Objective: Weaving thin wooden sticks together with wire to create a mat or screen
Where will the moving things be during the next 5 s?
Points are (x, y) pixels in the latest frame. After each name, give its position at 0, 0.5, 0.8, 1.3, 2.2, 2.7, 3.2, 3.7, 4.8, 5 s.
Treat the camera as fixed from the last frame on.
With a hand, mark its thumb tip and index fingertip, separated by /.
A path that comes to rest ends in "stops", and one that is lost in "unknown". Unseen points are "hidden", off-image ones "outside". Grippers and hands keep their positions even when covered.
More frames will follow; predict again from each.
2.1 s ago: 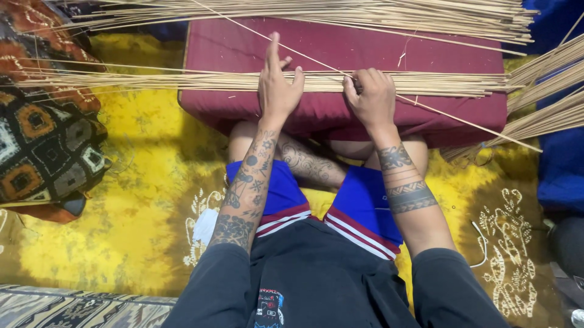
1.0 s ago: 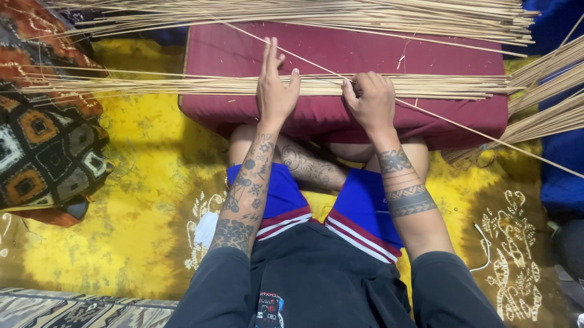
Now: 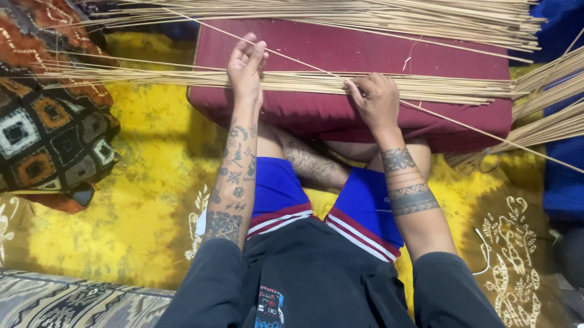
thin wooden stick: (374, 90) (376, 88) (375, 91) (367, 77) (346, 75) (344, 75) (331, 71) (329, 71) (317, 71) (324, 73)
left hand: (263, 44)/(248, 36) (258, 49)/(256, 50) (281, 58)/(281, 55) (254, 49)/(260, 52) (258, 48)/(262, 51) (254, 49)/(257, 51) (249, 47)/(256, 56) (268, 51)/(269, 60) (274, 62)/(277, 79) (333, 81)/(335, 62)

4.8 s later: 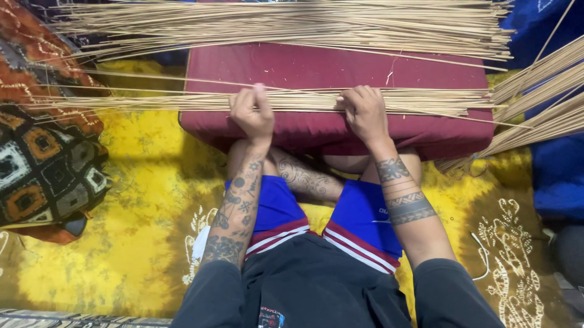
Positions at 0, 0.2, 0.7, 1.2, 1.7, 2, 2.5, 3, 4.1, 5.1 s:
thin wooden stick: (303, 91) (310, 92) (302, 89) (313, 83) (307, 90) stops
left hand: (261, 86)/(266, 101) (320, 100)/(320, 83) (320, 92)/(318, 88) (312, 86)/(312, 84) (318, 91)/(315, 91) (318, 92)/(315, 92) (318, 95)/(316, 92) (319, 95)/(316, 92) (320, 97)/(317, 94) (321, 101)/(317, 96)
right hand: (342, 100)/(340, 98) (341, 98)/(342, 98) (346, 92)/(345, 90) (412, 82)/(433, 78) (426, 77)/(425, 83) (425, 76)/(424, 80) (429, 79)/(422, 80) (430, 79)/(418, 80) (427, 78)/(411, 85) (428, 81)/(409, 101)

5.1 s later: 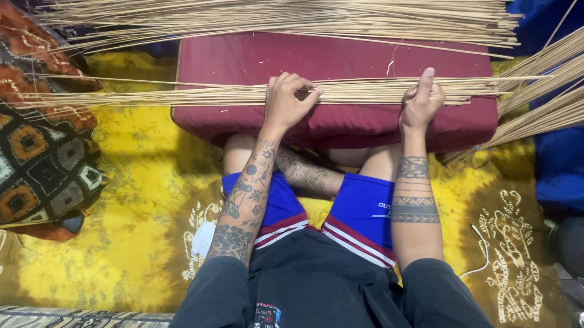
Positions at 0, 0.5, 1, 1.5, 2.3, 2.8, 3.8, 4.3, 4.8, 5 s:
thin wooden stick: (312, 35) (312, 35) (312, 35) (312, 35) (370, 53) (348, 77) (270, 80) (269, 85) (284, 93) (285, 96)
left hand: (319, 94)/(315, 90) (316, 90)/(310, 86) (319, 87)/(311, 87) (319, 88)/(314, 82) (318, 90)/(313, 89) (310, 77)/(300, 67) (126, 77)/(136, 61) (246, 88)/(278, 75) (145, 99)/(159, 95) (141, 103)/(157, 94)
right hand: (432, 72)/(411, 93) (433, 72)/(428, 68) (419, 74)/(479, 85) (373, 80)/(382, 65) (352, 51)/(355, 52) (365, 85)/(365, 80) (342, 88)/(348, 92) (343, 90)/(346, 92) (341, 97)/(346, 97) (344, 93)/(351, 94)

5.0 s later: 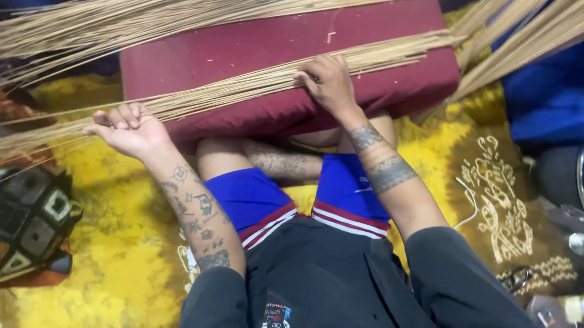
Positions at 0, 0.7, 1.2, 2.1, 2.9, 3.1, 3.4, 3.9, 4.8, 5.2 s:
thin wooden stick: (237, 89) (253, 79) (264, 79) (282, 77) hidden hidden hidden hidden hidden hidden
thin wooden stick: hidden hidden hidden hidden hidden hidden hidden (295, 39) (339, 78) (343, 85)
left hand: (84, 128)/(99, 115) (205, 77)/(234, 106) (264, 79)/(265, 69) (260, 82)/(265, 74) (265, 84)/(267, 77) (266, 86)/(267, 76) (252, 44)/(239, 20) (243, 42)/(245, 43) (269, 72)/(272, 71) (279, 58)/(281, 57)
right hand: (293, 74)/(301, 75) (292, 74)/(298, 72) (307, 63)/(305, 59) (498, 22)/(500, 20) (341, 50)/(353, 28) (300, 68)/(310, 41) (298, 66)/(309, 42) (300, 68)/(314, 42) (311, 68)/(312, 46) (316, 72)/(309, 65)

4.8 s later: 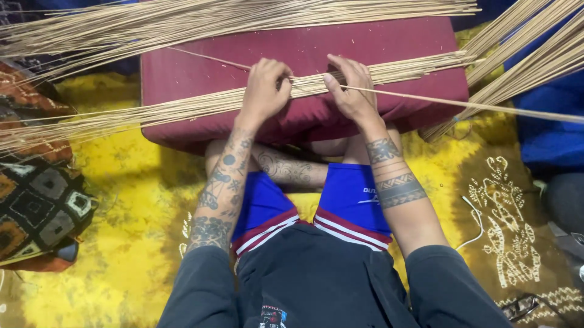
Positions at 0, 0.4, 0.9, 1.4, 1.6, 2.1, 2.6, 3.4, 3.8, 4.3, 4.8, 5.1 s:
thin wooden stick: (351, 88) (355, 96) (358, 98) (342, 110) (341, 115) (327, 132) (340, 97) (358, 84) (350, 81) (341, 92) (339, 88) (341, 84)
left hand: (284, 79)/(287, 79) (294, 67)/(297, 66) (284, 58)/(286, 71) (303, 75)/(297, 50) (301, 80)/(304, 72) (274, 62)/(273, 62) (276, 68)/(275, 63) (252, 51)/(240, 39) (245, 56)/(215, 55) (256, 61)/(269, 56) (228, 55)/(232, 43) (244, 60)/(240, 41)
right hand: (325, 77)/(327, 57) (329, 81)/(323, 74) (349, 87)/(348, 58) (328, 67)/(330, 68) (314, 80)/(315, 77) (305, 112)/(304, 77) (317, 83)/(305, 77) (344, 66)/(331, 73) (329, 63)/(321, 66) (304, 83)/(301, 82) (307, 80)/(300, 76) (311, 77)/(302, 72)

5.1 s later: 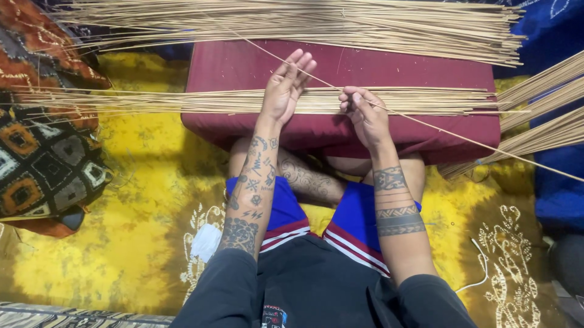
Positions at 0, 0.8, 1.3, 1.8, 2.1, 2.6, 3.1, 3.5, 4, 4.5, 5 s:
thin wooden stick: (383, 108) (389, 105) (377, 104) (345, 90) (345, 90) (347, 83) (325, 80) (312, 78) (269, 103) hidden hidden
left hand: (296, 67)/(294, 49) (293, 66)/(296, 55) (309, 74)/(313, 64) (299, 70)/(302, 64) (306, 74)/(308, 65) (288, 65)/(291, 60) (298, 66)/(305, 66) (303, 69)/(308, 66) (253, 79)/(208, 99) (341, 80)/(332, 59) (315, 51)/(316, 47)
right hand: (355, 95)/(347, 89) (365, 90)/(355, 92) (361, 90)/(348, 88) (365, 90)/(355, 93) (365, 90)/(355, 93) (383, 88)/(371, 86) (402, 90)/(472, 100) (389, 88)/(408, 66) (371, 96)/(382, 78) (371, 91)/(380, 75) (370, 94)/(378, 93)

